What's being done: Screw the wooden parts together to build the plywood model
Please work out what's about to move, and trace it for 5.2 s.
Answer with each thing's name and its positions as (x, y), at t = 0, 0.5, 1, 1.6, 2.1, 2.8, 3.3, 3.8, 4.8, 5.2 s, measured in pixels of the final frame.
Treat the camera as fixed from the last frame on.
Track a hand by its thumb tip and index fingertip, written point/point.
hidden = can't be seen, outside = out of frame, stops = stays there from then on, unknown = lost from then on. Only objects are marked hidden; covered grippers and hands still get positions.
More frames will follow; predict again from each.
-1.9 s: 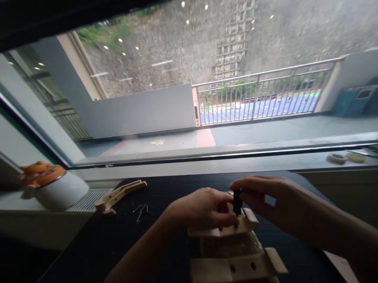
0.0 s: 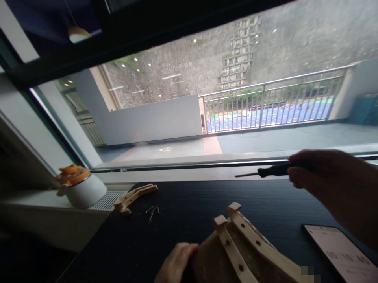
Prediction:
black-handled screwdriver: hidden hidden hidden outside outside outside (227, 278) (228, 280) outside outside
angled plywood piece with holes: (237, 260) (237, 260) (237, 260) (245, 272) (241, 275) (243, 273) (241, 273) (241, 275) (242, 277) (241, 279)
left hand: (199, 282)/(196, 240) outside/(218, 260) outside/(196, 254) outside/(214, 260) outside/(215, 265) outside/(216, 263) outside/(217, 262) outside/(216, 259) outside/(214, 253) outside/(214, 253)

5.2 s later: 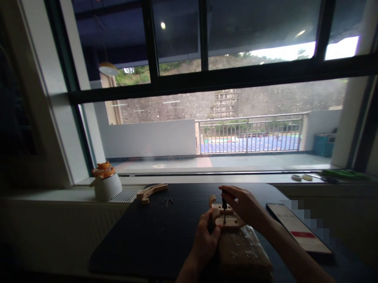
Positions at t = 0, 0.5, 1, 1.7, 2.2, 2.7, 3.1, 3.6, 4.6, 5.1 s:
left hand: (219, 225)/(216, 208) (219, 225)/(216, 209) (219, 224)/(216, 208) (219, 220)/(213, 205) (226, 208)/(226, 204) (228, 208)/(229, 207) (228, 210)/(228, 209) (225, 208)/(228, 207) (228, 207)/(227, 204) (226, 206)/(227, 204)
right hand: (224, 195)/(218, 188) (224, 194)/(218, 189) (224, 194)/(218, 189) (224, 192)/(219, 189) (223, 192)/(218, 193) (226, 192)/(221, 192) (227, 193)/(223, 196) (224, 192)/(219, 197) (224, 193)/(222, 193) (226, 193)/(220, 192)

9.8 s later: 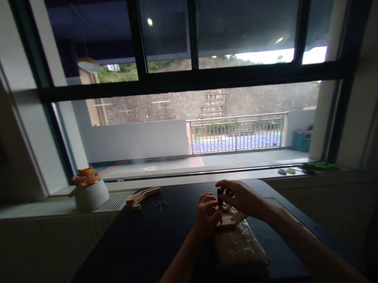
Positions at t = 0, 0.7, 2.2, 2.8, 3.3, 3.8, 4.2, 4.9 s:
right hand: (221, 195)/(215, 189) (221, 194)/(217, 192) (221, 194)/(219, 192) (222, 193)/(219, 195) (223, 193)/(217, 193) (220, 194)/(221, 194) (222, 194)/(218, 194) (222, 194)/(217, 194)

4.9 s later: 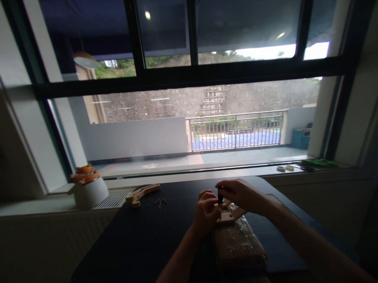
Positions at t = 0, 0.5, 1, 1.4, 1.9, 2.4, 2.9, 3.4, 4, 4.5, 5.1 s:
left hand: (221, 205)/(223, 204) (221, 205)/(223, 204) (222, 205)/(223, 204) (221, 205)/(223, 204) (223, 205)/(224, 205) (221, 205)/(223, 204) (221, 205)/(224, 205) (222, 205)/(223, 205) (222, 205)/(223, 204) (222, 204)/(225, 205) (212, 214)/(209, 198)

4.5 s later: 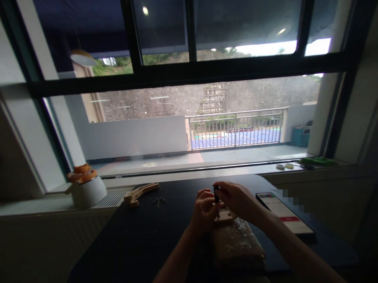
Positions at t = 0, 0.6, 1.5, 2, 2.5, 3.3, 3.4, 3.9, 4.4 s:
black-handled screwdriver: (217, 200) (218, 199) (216, 185) (213, 173) stops
left hand: (220, 203)/(223, 203) (209, 213)/(207, 197) unknown
right hand: (218, 191)/(213, 187) (219, 192)/(214, 187) (216, 187)/(211, 184) (213, 169)/(211, 171) stops

